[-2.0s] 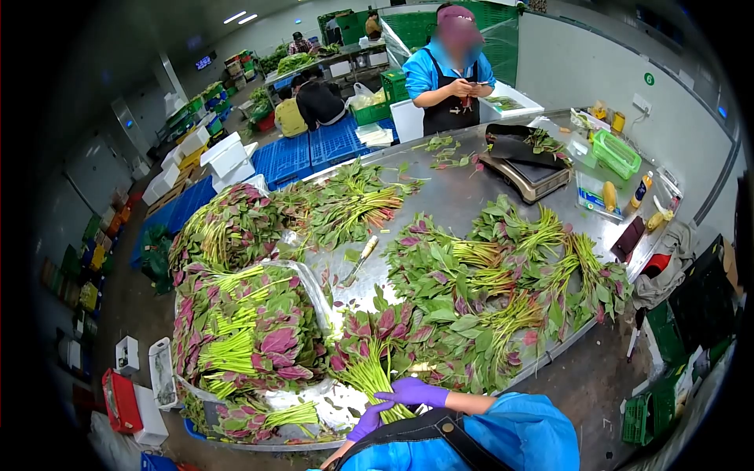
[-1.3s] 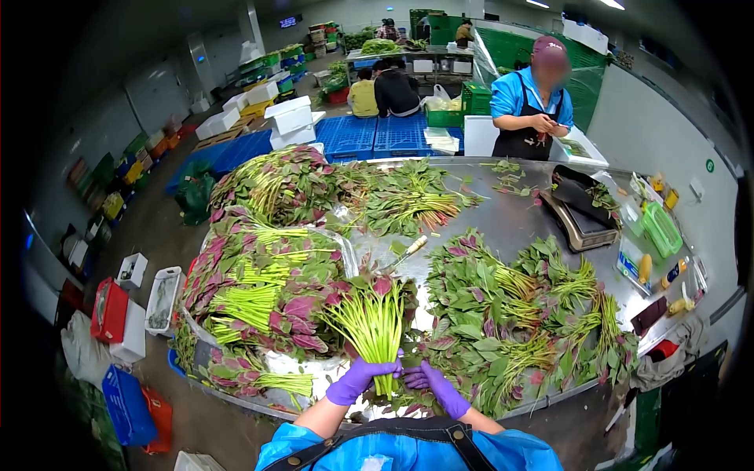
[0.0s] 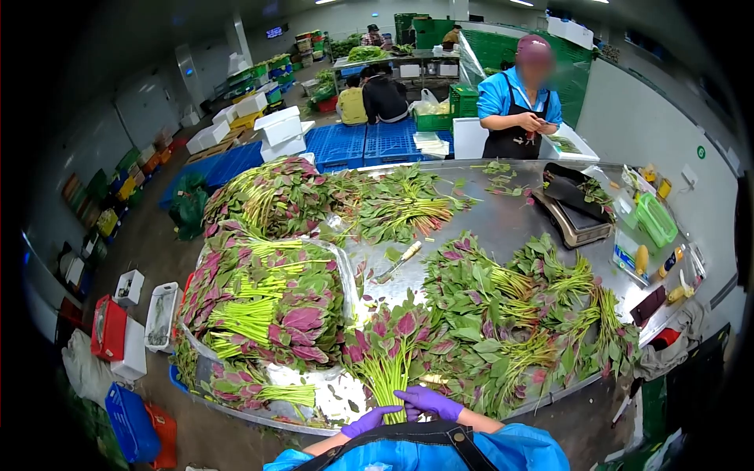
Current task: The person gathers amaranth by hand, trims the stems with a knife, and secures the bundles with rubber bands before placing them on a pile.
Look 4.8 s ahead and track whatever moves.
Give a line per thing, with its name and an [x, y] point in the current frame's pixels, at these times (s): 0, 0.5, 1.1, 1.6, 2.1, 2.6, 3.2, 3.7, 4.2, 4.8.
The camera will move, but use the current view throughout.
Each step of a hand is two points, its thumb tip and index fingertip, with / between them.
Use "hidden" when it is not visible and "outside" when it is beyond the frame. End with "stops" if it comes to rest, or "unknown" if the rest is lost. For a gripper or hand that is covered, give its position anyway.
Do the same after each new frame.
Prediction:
large amaranth bunch: [385, 363] [386, 361] [386, 357] [376, 328] [387, 354] [438, 188] [474, 230] [481, 229] stops
small amaranth bunch: [259, 389] [259, 389] [259, 389] [259, 389] [259, 389] [259, 389] [259, 389] [259, 389] [249, 390] [303, 390]
left hand: [403, 408]/[411, 409] [401, 404]/[410, 403] [405, 405]/[409, 393] [398, 380]/[402, 371] [427, 397]/[421, 381] [414, 368]/[413, 357] [400, 369]/[397, 363] [313, 394]/[308, 389] [276, 392]/[282, 391] [300, 436]/[311, 423]
right hand: [396, 393]/[407, 403] [394, 391]/[407, 406] [392, 391]/[392, 395] [409, 373]/[398, 382] [390, 385]/[405, 359] [473, 216]/[469, 194] [490, 235]/[482, 211] [300, 376]/[279, 358] [283, 413]/[279, 391] [350, 402]/[347, 392]

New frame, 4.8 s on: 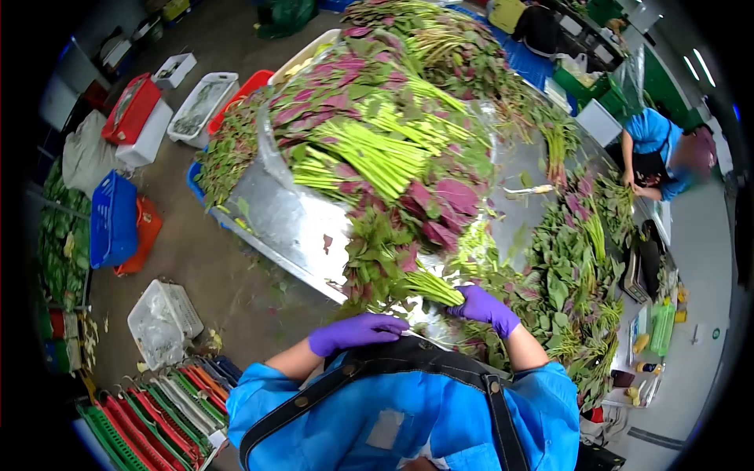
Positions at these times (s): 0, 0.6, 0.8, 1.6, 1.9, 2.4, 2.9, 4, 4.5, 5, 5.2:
small amaranth bunch: [398, 271] [456, 327] [452, 317] [454, 303] [453, 303] [448, 304] [446, 306] [459, 318] [454, 320] [453, 326] [444, 313]
left hand: [396, 337]/[406, 321] [421, 354]/[435, 339] [443, 344]/[451, 332] [449, 343]/[461, 308] [443, 342]/[457, 312] [435, 344]/[448, 319] [433, 342]/[446, 319] [447, 346]/[459, 323] [447, 343]/[462, 321] [442, 348]/[459, 329] [428, 344]/[440, 323]
right hand: [448, 310]/[447, 296] [511, 330]/[502, 323] [510, 298]/[516, 267] [470, 310]/[484, 276] [519, 282]/[522, 272] [535, 290]/[547, 272] [544, 286]/[543, 280] [483, 301]/[491, 281] [481, 309]/[484, 288] [506, 314]/[495, 299] [525, 301]/[525, 284]

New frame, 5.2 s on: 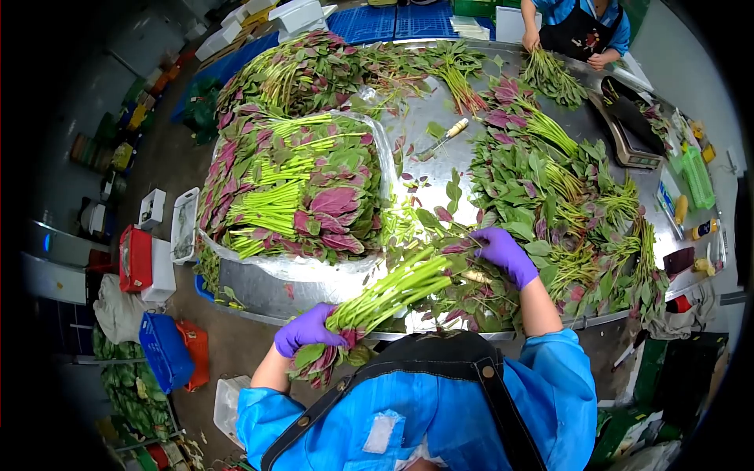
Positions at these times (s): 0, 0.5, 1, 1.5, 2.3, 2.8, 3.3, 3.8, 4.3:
small amaranth bunch: [368, 309] [394, 309] [495, 85] [534, 104] [541, 100] stops
leafy amaranth bunch: hidden hidden hidden hidden [284, 129] [284, 129] [276, 128] [270, 119] [276, 124]
left hand: [348, 344]/[359, 321] [379, 332]/[396, 308] [423, 218]/[407, 186] [440, 252]/[436, 242] [386, 270]/[388, 258] [288, 295]/[292, 289] [281, 274]/[284, 270] [277, 262]/[280, 253] [276, 262]/[281, 250]
right hand: [469, 254]/[464, 237] [453, 332]/[417, 320] [552, 124]/[545, 104] [565, 135]/[566, 127] [415, 152]/[396, 131] [292, 133]/[291, 113] [284, 137]/[279, 120] [276, 120]/[272, 109] [286, 132]/[277, 120]

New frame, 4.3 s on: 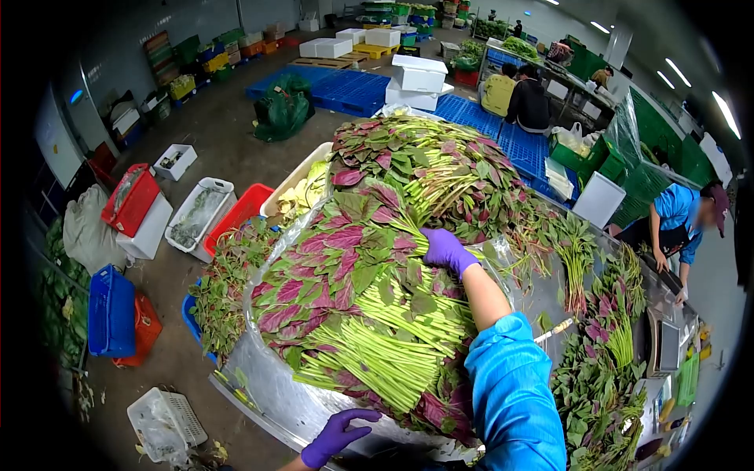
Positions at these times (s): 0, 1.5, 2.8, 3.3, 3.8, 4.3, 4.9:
leafy amaranth bunch: [401, 224] [376, 452] [383, 461] [417, 469] [420, 466] [418, 457] [430, 463]
knife with pale handle: hidden hidden outside outside [529, 461] [529, 448] [504, 467]
left hand: [370, 430]/[377, 415] outside/[405, 452] outside/[402, 459] outside outside [482, 466]/[481, 450] outside/[490, 458]
right hand: [425, 257]/[417, 231] outside outside outside [501, 462]/[497, 456] [523, 466]/[521, 461] outside

